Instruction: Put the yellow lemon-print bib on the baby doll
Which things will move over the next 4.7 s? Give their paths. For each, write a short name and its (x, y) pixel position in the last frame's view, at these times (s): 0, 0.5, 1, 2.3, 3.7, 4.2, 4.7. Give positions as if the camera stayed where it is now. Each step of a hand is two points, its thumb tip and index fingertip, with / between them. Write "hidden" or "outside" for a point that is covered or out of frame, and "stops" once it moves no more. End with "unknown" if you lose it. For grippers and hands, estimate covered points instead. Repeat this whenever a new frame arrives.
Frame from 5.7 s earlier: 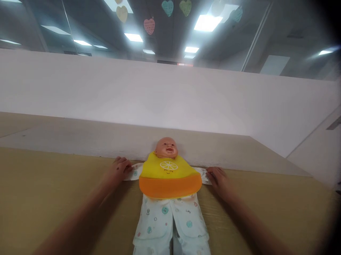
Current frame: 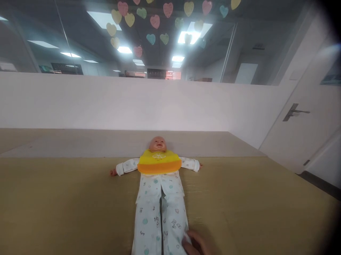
baby doll in white pajamas: (160, 186) (160, 186) (160, 186) (160, 186) (160, 186) (160, 186) (161, 176)

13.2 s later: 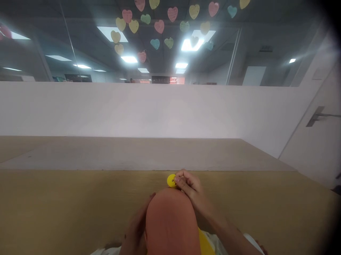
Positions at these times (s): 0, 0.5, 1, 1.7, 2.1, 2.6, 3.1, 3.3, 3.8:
baby doll in white pajamas: (172, 225) (172, 226) (172, 224) (171, 221) (172, 222) (171, 220) (171, 217) stops
yellow lemon-print bib: (205, 243) (202, 243) (196, 250) outside outside outside stops
left hand: (153, 220)/(153, 198) (157, 214)/(158, 195) (156, 212)/(156, 197) (153, 217)/(160, 202) unknown
right hand: (175, 176)/(176, 184) (179, 172)/(178, 177) (179, 173)/(178, 177) (178, 175)/(178, 180) (179, 177)/(179, 181) (178, 178)/(180, 183) (183, 178)/(185, 184) (182, 178)/(186, 181) (183, 186)/(188, 179)

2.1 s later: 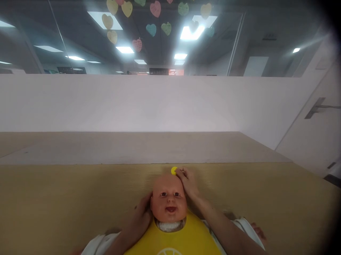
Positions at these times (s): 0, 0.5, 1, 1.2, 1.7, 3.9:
right hand: (176, 169)/(177, 173) (176, 170)/(177, 175) (180, 171)/(183, 176) (180, 170)/(184, 173) (181, 178)/(185, 171) (172, 216)/(180, 211)

